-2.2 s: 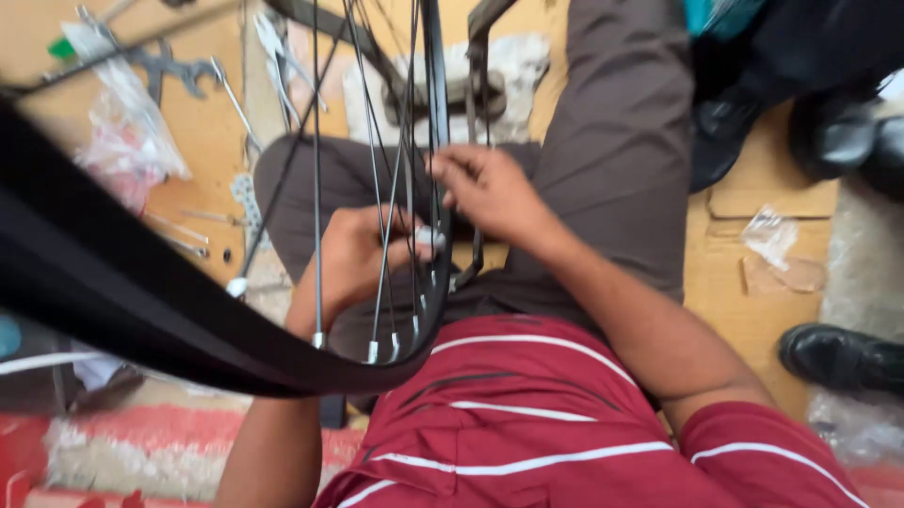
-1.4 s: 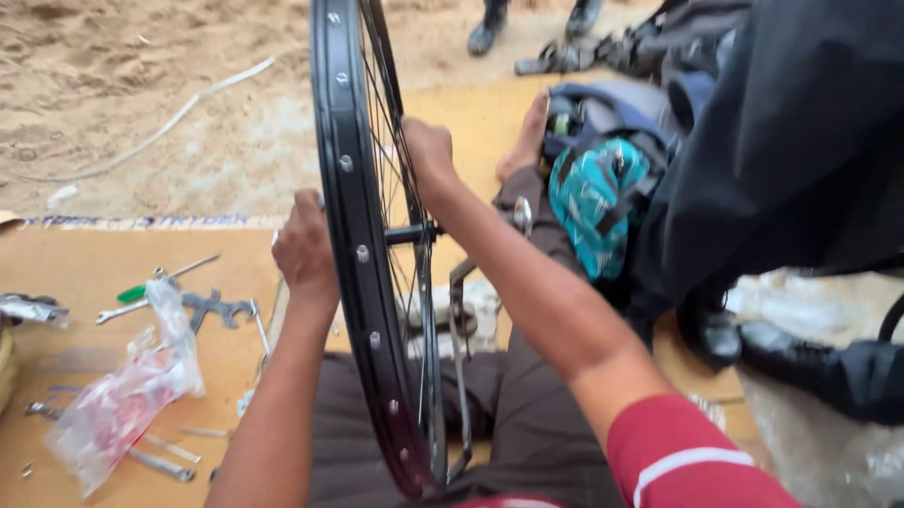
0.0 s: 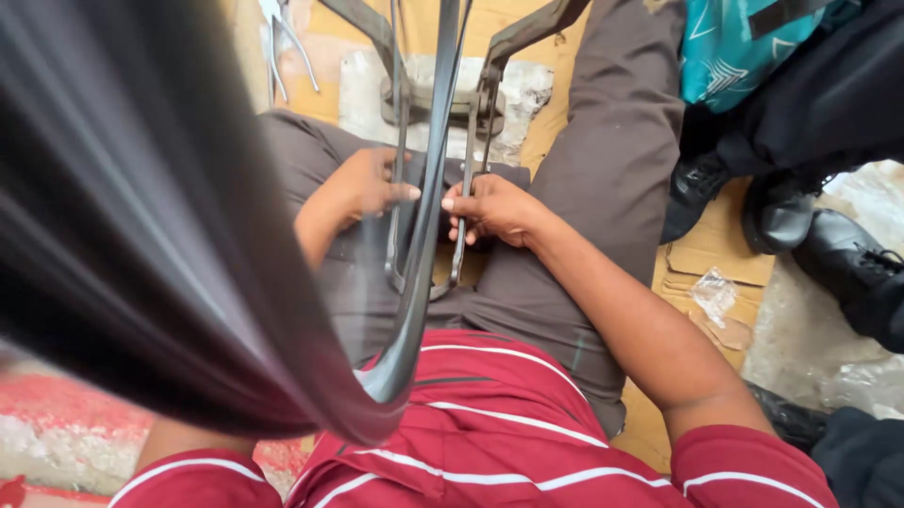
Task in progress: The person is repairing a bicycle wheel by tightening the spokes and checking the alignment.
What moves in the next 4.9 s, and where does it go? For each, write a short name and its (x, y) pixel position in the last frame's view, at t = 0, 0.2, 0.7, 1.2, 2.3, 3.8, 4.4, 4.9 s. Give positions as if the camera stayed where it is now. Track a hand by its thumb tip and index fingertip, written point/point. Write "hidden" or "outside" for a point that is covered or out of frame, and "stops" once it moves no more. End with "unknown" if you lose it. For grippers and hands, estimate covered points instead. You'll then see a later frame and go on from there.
black spoked bicycle wheel: (268, 183) (254, 160) (254, 143) (277, 118) (554, 121) (613, 83) (571, 133) (556, 140)
left hand: (416, 195)/(412, 164) (411, 194)/(402, 162) (413, 195)/(408, 163) (414, 192)/(412, 164) (442, 199)/(426, 190) (439, 195)/(429, 180) stops
right hand: (446, 200)/(445, 205) (441, 201)/(439, 206) (441, 203)/(439, 205) (442, 200)/(440, 202) (451, 338)/(431, 309) (442, 342)/(431, 319) (449, 338)/(432, 317) (438, 334)/(427, 316)

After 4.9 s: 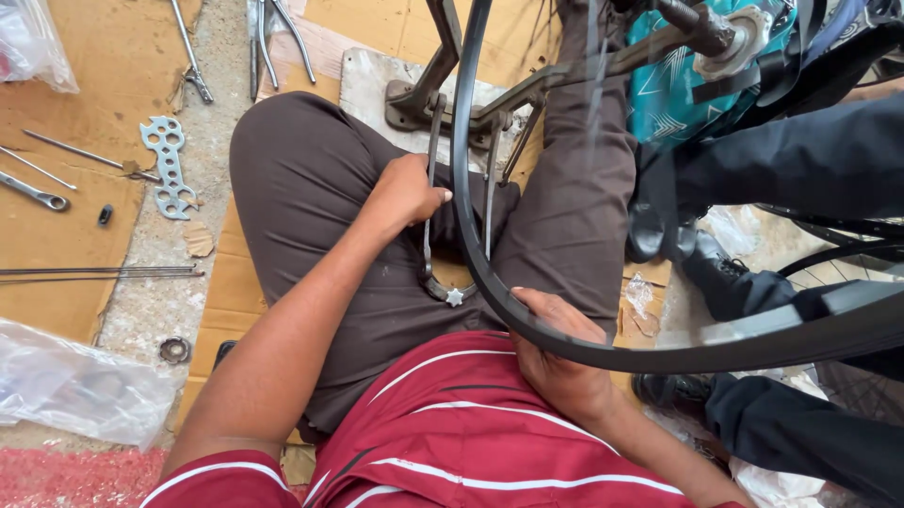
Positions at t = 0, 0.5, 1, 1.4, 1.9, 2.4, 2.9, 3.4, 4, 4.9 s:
black spoked bicycle wheel: (664, 148) (660, 151) (656, 155) (653, 156) (658, 156) (642, 161) (632, 160) (620, 187) (685, 63) outside
small round silver spoke wrench: hidden hidden hidden hidden hidden hidden hidden (472, 229) (485, 241) outside
left hand: (449, 194)/(431, 180) (449, 193)/(431, 178) (451, 193)/(431, 179) (451, 192)/(429, 180) (446, 192)/(425, 177) (447, 187)/(425, 171) (439, 172)/(419, 144) (462, 227)/(483, 207) (484, 264)/(503, 240) outside
right hand: (512, 315)/(516, 297) (508, 316)/(519, 291) (503, 315)/(517, 292) (501, 314)/(514, 290) (504, 305)/(492, 263) (578, 336)/(585, 322) (551, 271)/(534, 257) (511, 177)/(505, 113) (507, 196)/(505, 136) (579, 168)/(537, 178)

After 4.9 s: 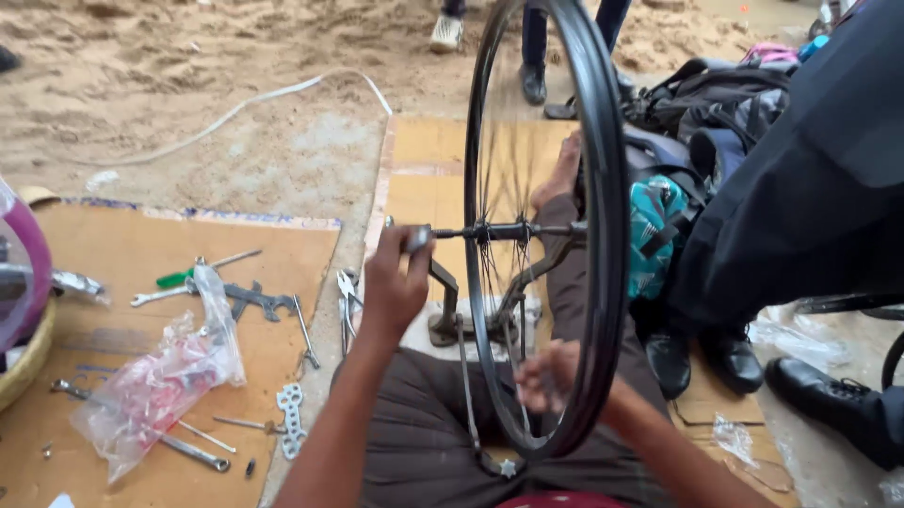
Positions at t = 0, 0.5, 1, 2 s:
black spoked bicycle wheel: (540, 229) (530, 227) (566, 256) (483, 278)
small round silver spoke wrench: (418, 238) (428, 193) (424, 239) hidden
left hand: (431, 245)/(422, 241) (433, 197)/(423, 196) (435, 246)/(423, 240) (396, 359)/(408, 348)
right hand: (545, 348)/(526, 367) (504, 92)/(488, 124) (528, 401)/(524, 422) (548, 380)/(594, 298)

